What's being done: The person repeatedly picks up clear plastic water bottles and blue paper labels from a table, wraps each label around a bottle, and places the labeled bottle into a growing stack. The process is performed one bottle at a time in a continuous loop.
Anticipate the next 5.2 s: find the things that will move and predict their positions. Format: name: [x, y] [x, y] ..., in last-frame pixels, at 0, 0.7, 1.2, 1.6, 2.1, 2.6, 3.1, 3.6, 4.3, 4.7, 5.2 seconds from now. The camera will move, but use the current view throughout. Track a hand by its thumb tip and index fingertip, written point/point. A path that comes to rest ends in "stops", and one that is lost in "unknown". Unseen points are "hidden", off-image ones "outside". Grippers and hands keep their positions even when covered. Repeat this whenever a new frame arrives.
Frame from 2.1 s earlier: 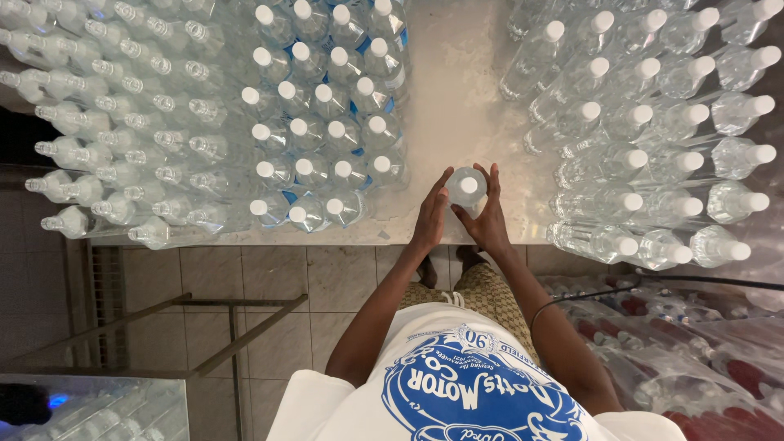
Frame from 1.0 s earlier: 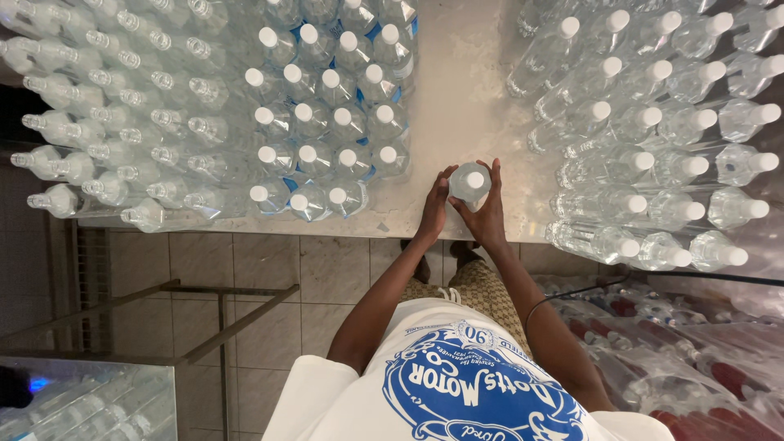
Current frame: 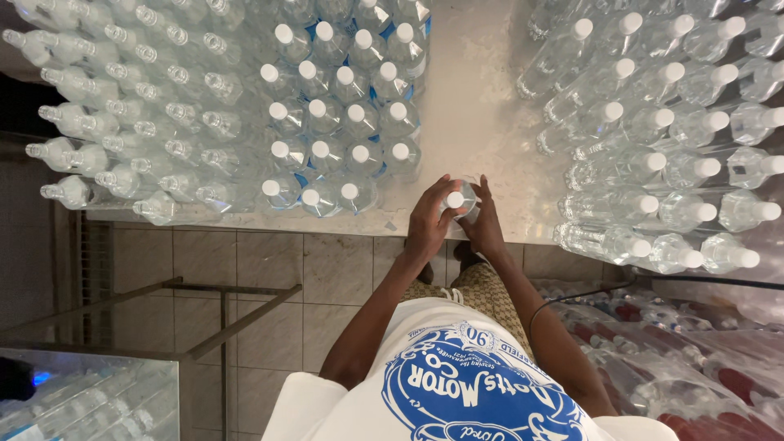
clear water bottle with white cap and blue label: [459, 201] [392, 200] stops
clear water bottle with white cap: [584, 127] [584, 127] [584, 127] [601, 124] [559, 135] [495, 180] stops
blue and white bottle label: hidden hidden hidden outside outside [528, 143] [506, 176] [495, 193] [496, 193] [502, 194] [493, 195]
left hand: [467, 209]/[460, 181] [407, 202]/[394, 181] [488, 179]/[485, 159] [626, 135]/[629, 103] [572, 143]/[568, 120] [510, 191]/[506, 165] [488, 187]/[493, 154] [479, 187]/[477, 175] [485, 190]/[485, 176] [503, 204]/[495, 169] [488, 187]/[488, 180]
right hand: [453, 216]/[485, 174] [576, 86]/[576, 72] outside outside outside [558, 124]/[554, 110] [545, 162]/[547, 154] [507, 196]/[517, 186] [509, 189]/[515, 191] [507, 193]/[532, 199] [508, 195]/[511, 188]

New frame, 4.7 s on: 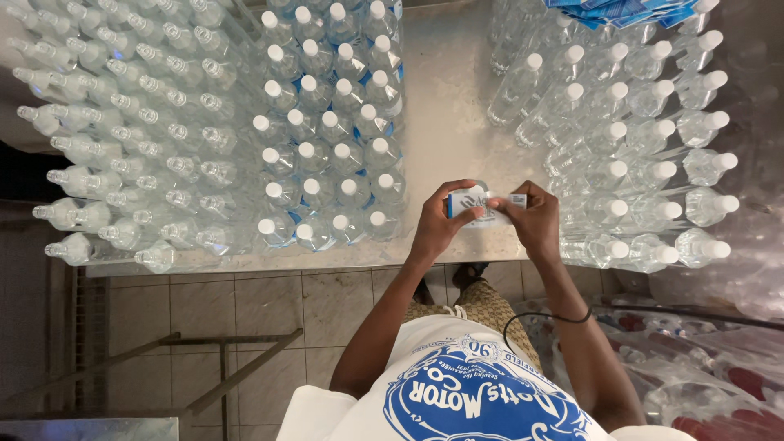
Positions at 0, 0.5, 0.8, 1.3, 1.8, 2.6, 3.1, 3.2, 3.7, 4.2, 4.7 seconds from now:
blue and white bottle label: [481, 205] [474, 207] [476, 208] [477, 204] [480, 209] [489, 224] [469, 229] [473, 218] [484, 189] [471, 186] [473, 185]
left hand: [482, 212]/[472, 182] [468, 200]/[467, 194] [466, 196]/[471, 201] [470, 193]/[462, 214] [471, 193]/[471, 193] [460, 195]/[461, 209] [465, 198]/[462, 212] [475, 198]/[465, 210] [484, 196]/[465, 202] [459, 200]/[470, 170] [466, 204]/[470, 169]
right hand: [486, 203]/[510, 206] [487, 205]/[490, 199] [482, 202]/[488, 205] [491, 191]/[482, 193] [497, 199]/[493, 194] [512, 206]/[507, 205] [491, 227]/[488, 205] [491, 223]/[489, 210] [486, 212]/[490, 208] [480, 213]/[478, 206] [468, 216]/[505, 172]

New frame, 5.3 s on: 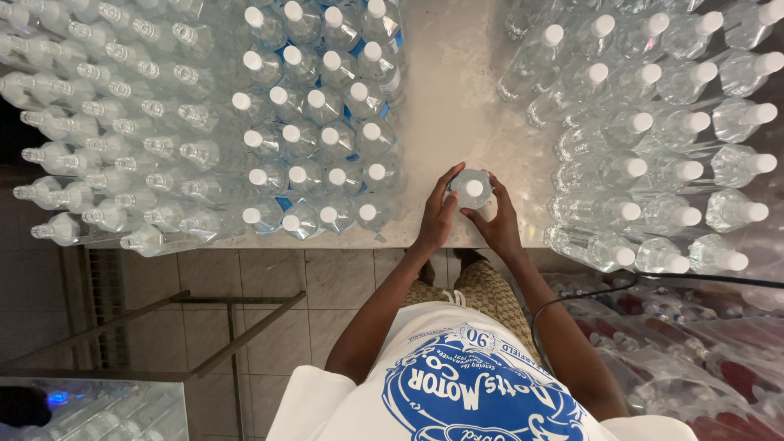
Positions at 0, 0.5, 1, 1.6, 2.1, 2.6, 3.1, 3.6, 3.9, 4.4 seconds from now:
clear water bottle with white cap: [470, 190] [471, 191] [470, 192] [461, 168] outside outside stops
blue and white bottle label: [470, 194] [472, 198] [470, 200] [452, 173] outside outside stops
clear water bottle with white cap: [529, 65] [529, 65] [529, 65] [529, 65] [529, 65] [529, 65] [542, 60] [507, 112] [492, 167] [484, 164]
blue and white bottle label: hidden hidden hidden hidden hidden hidden outside outside [557, 59] [491, 178]
left hand: [455, 193]/[461, 165] [449, 193]/[459, 167] [447, 191]/[458, 169] [427, 226]/[429, 203] [402, 265]/[410, 255] [439, 227]/[447, 223] [570, 57]/[558, 12] [529, 116]/[519, 86] [508, 177]/[505, 152] [494, 179]/[472, 115]
right hand: [459, 210]/[491, 173] [457, 209]/[489, 175] [453, 213]/[491, 173] [445, 188]/[474, 160] outside [401, 17]/outside outside outside [584, 47]/[575, 46] [509, 162]/[518, 162]

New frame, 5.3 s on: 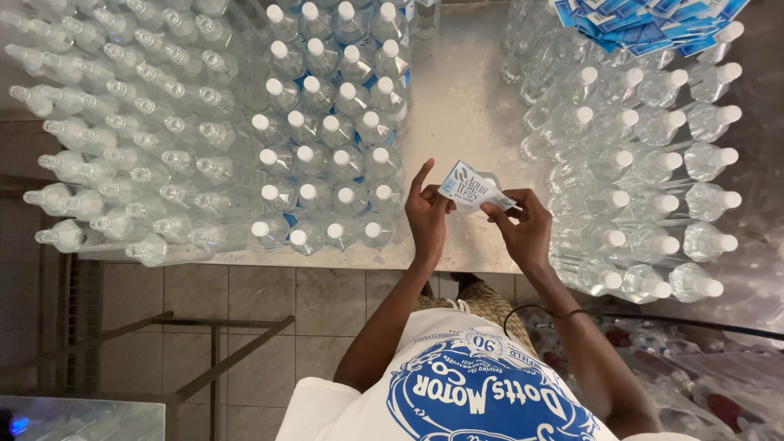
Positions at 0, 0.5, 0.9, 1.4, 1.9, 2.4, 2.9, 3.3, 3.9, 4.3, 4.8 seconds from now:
blue and white bottle label: [473, 189] [479, 196] [487, 231] [473, 218] [469, 223] [485, 219] [486, 187] [488, 188] [495, 190] [487, 186] [485, 191]
left hand: [447, 192]/[432, 160] [453, 192]/[440, 167] [456, 199]/[466, 193] [446, 208]/[461, 206] [442, 204]/[452, 200] [475, 195]/[479, 190] [486, 170]/[486, 168] [484, 166]/[488, 161] [479, 171]/[481, 165] [477, 181]/[481, 163] [467, 182]/[471, 168]
right hand: [484, 207]/[500, 199] [496, 208]/[501, 202] [503, 214]/[499, 213] [502, 224]/[487, 200] [500, 231]/[482, 206] [501, 223]/[487, 206] [506, 176]/[504, 171] [509, 182]/[507, 171] [479, 210]/[509, 172] [470, 206]/[512, 168] [462, 212]/[510, 172]

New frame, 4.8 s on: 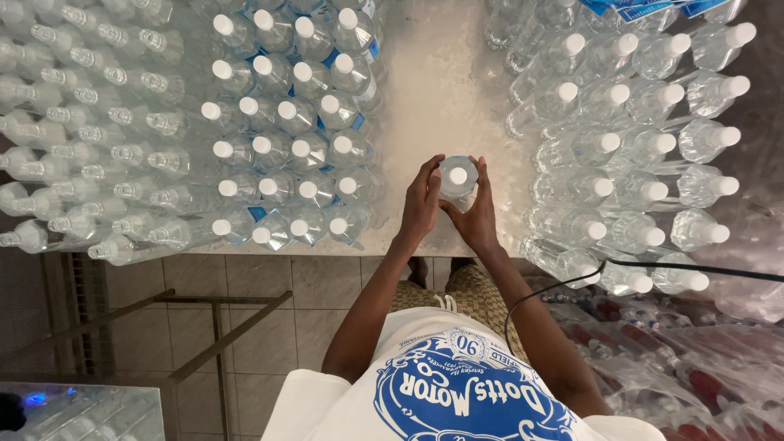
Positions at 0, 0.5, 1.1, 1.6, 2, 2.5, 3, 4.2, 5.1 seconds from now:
clear water bottle with white cap: [457, 178] [457, 179] [457, 180] [449, 176] [419, 42] outside outside stops
blue and white bottle label: [458, 179] [458, 190] [457, 192] [444, 182] [416, 51] outside outside stops
clear water bottle with white cap: [540, 113] [540, 113] [540, 113] [540, 113] [540, 113] [540, 113] [540, 113] [540, 113] [448, 177]
blue and white bottle label: hidden hidden hidden hidden hidden hidden hidden [445, 169] [416, 209]
left hand: [436, 172]/[442, 154] [432, 173]/[441, 157] [428, 174]/[440, 159] [433, 213]/[431, 192] [401, 240]/[405, 231] [412, 226]/[422, 221] [437, 218]/[444, 216] [443, 170]/[442, 158] [408, 207]/[408, 203]
right hand: [434, 201]/[485, 157] [437, 197]/[486, 160] [437, 197]/[481, 161] [448, 181]/[458, 161] [414, 20]/outside outside outside [530, 102]/[543, 90] [443, 184]/[454, 168]

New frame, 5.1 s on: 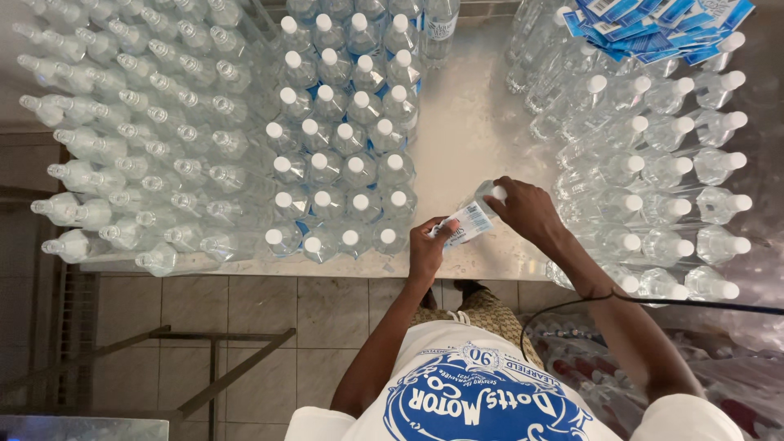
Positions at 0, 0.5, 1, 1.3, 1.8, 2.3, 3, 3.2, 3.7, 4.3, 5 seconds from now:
blue and white bottle label: [464, 223] [472, 230] [486, 228] [504, 223] [498, 234] [488, 230] [501, 199] [499, 193] [501, 201] stops
left hand: [458, 221]/[456, 218] [467, 228]/[469, 217] [468, 223]/[455, 207] [480, 234]/[489, 228] [474, 232]/[472, 222] [473, 222]/[470, 211] [480, 187]/[481, 175] [492, 188]/[482, 172] [488, 187]/[491, 181] [486, 193]/[483, 180] [479, 195]/[480, 175]
right hand: [490, 201]/[497, 188] [495, 223]/[487, 220] [496, 238]/[511, 230] [493, 252]/[514, 246] [496, 256]/[518, 252] [513, 237]/[502, 225] [521, 197]/[512, 198] [518, 198]/[508, 197] [513, 194]/[508, 193] [484, 230]/[515, 183] [475, 222]/[512, 187]

